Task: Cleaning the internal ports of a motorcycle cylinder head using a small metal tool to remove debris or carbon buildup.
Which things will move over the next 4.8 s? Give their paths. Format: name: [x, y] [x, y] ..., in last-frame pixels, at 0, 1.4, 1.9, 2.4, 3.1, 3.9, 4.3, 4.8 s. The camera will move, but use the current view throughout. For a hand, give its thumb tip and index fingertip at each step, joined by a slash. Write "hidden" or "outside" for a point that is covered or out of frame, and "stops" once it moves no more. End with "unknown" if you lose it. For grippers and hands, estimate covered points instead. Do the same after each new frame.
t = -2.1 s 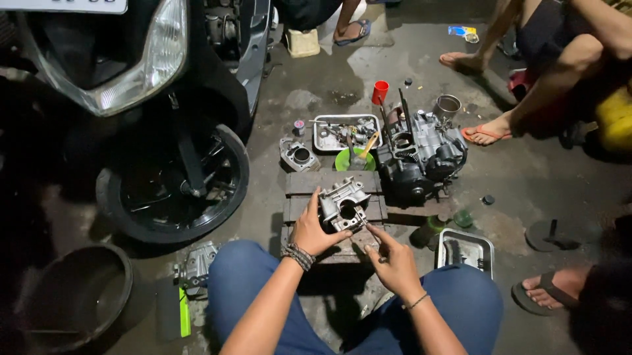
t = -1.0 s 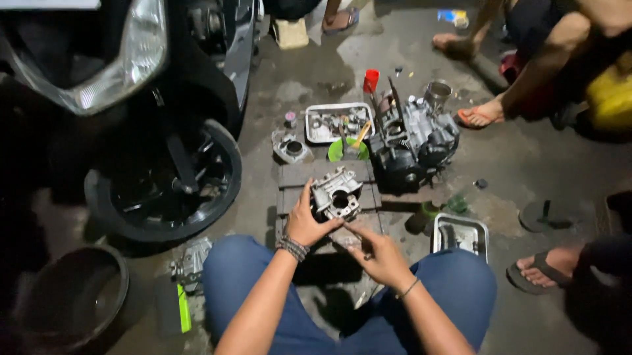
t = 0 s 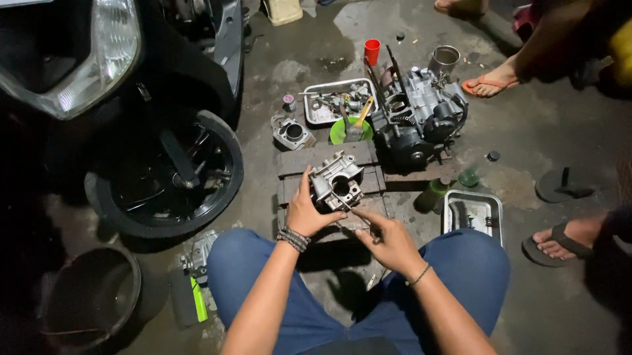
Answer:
thin metal scraping tool: [357, 214] [343, 212] [372, 202] [361, 210] stops
right hand: [357, 236]/[350, 214] [343, 232]/[341, 211] [370, 218]/[367, 198] [361, 229]/[356, 206] [357, 236]/[354, 207] stops

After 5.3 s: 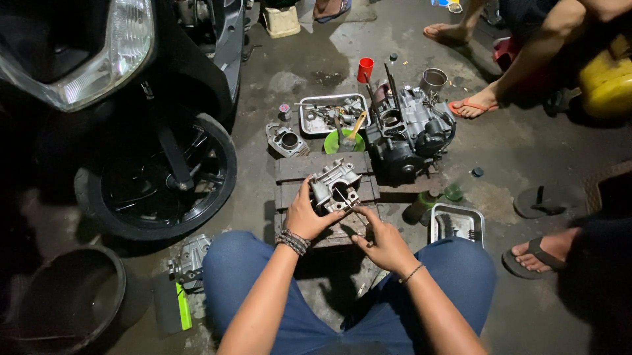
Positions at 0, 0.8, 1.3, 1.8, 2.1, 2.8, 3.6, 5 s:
silver aluminium cylinder head: [335, 187] [336, 187] [335, 187] [334, 187] [336, 187] [339, 184] [334, 169] [355, 189]
thin metal scraping tool: [354, 212] [355, 212] [355, 212] [364, 208] [353, 217] [370, 205] [361, 197] [374, 209]
left hand: [342, 215]/[310, 175] [343, 214]/[311, 175] [343, 214]/[310, 176] [343, 211]/[311, 175] [345, 216]/[310, 173] [348, 208]/[312, 172] [341, 185]/[312, 173] [356, 213]/[329, 174]
right hand: [356, 241]/[353, 212] [356, 242]/[354, 213] [355, 241]/[352, 212] [357, 226]/[358, 202] [349, 235]/[345, 213] [364, 221]/[365, 199] [359, 222]/[360, 201] [366, 227]/[369, 204]

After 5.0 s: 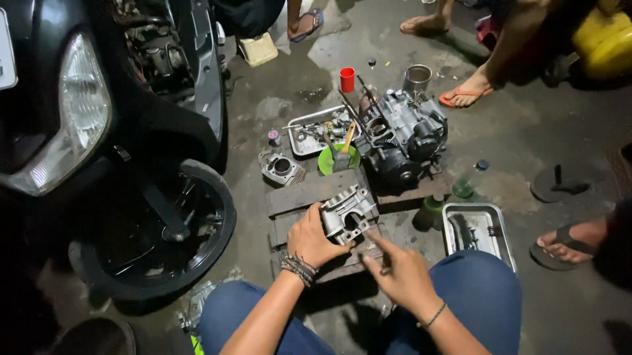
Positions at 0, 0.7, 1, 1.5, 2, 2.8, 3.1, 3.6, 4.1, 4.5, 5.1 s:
silver aluminium cylinder head: [349, 215] [346, 215] [341, 212] [340, 209] [336, 202] [333, 204] [327, 216] [325, 226] stops
thin metal scraping tool: [370, 237] [364, 244] [365, 243] [375, 231] [352, 235] [364, 226] [355, 238] [351, 242] [347, 253] [346, 250] [334, 265]
left hand: [354, 242]/[319, 204] [352, 241]/[322, 206] [349, 239]/[316, 206] [351, 235]/[313, 205] [345, 230]/[313, 207] [344, 234]/[311, 206] [342, 245]/[302, 219] [337, 259]/[303, 222] [333, 259]/[290, 217] [332, 260]/[291, 221] [330, 261]/[293, 222]
right hand: [364, 259]/[364, 232] [359, 264]/[357, 238] [360, 266]/[357, 238] [370, 254]/[372, 227] [348, 257]/[347, 233] [357, 249]/[361, 226] [351, 266]/[353, 234] [349, 272]/[350, 244] [341, 287]/[342, 252] [344, 283]/[344, 250] [330, 298]/[325, 266]

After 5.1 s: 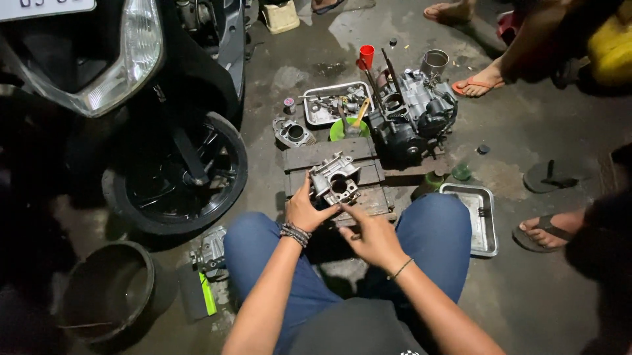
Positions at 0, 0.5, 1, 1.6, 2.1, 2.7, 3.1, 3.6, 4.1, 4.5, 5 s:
thin metal scraping tool: [345, 208] [352, 197] [347, 196] [351, 196] [355, 200] [357, 200] [358, 202] [349, 209] [358, 205] [354, 209] [363, 205]
right hand: [339, 233]/[336, 209] [346, 219]/[349, 198] [345, 219]/[346, 198] [348, 220]/[350, 198] [349, 223]/[352, 199] [354, 222]/[356, 202] [354, 223]/[354, 201] [346, 232]/[342, 207] [351, 226]/[352, 206] [350, 225]/[348, 207] [356, 224]/[358, 203]

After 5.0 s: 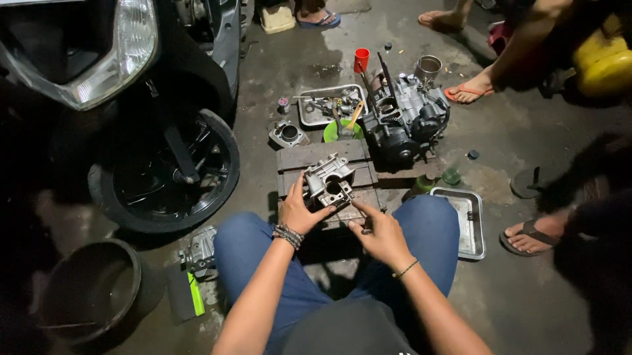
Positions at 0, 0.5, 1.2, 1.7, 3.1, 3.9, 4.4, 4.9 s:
thin metal scraping tool: [357, 206] [360, 203] [359, 205] [367, 208] [370, 201] [367, 199] [366, 198] [382, 223]
left hand: [335, 211]/[302, 172] [334, 210]/[302, 172] [334, 210]/[303, 173] [329, 210]/[302, 172] [332, 207]/[302, 169] [333, 200]/[298, 170] [334, 208]/[301, 173] [348, 208]/[358, 196]
right hand: [350, 224]/[352, 204] [354, 225]/[355, 204] [352, 227]/[355, 203] [366, 231]/[365, 210] [370, 218]/[367, 198] [369, 219]/[365, 197] [368, 219]/[365, 196] [394, 205]/[370, 224]

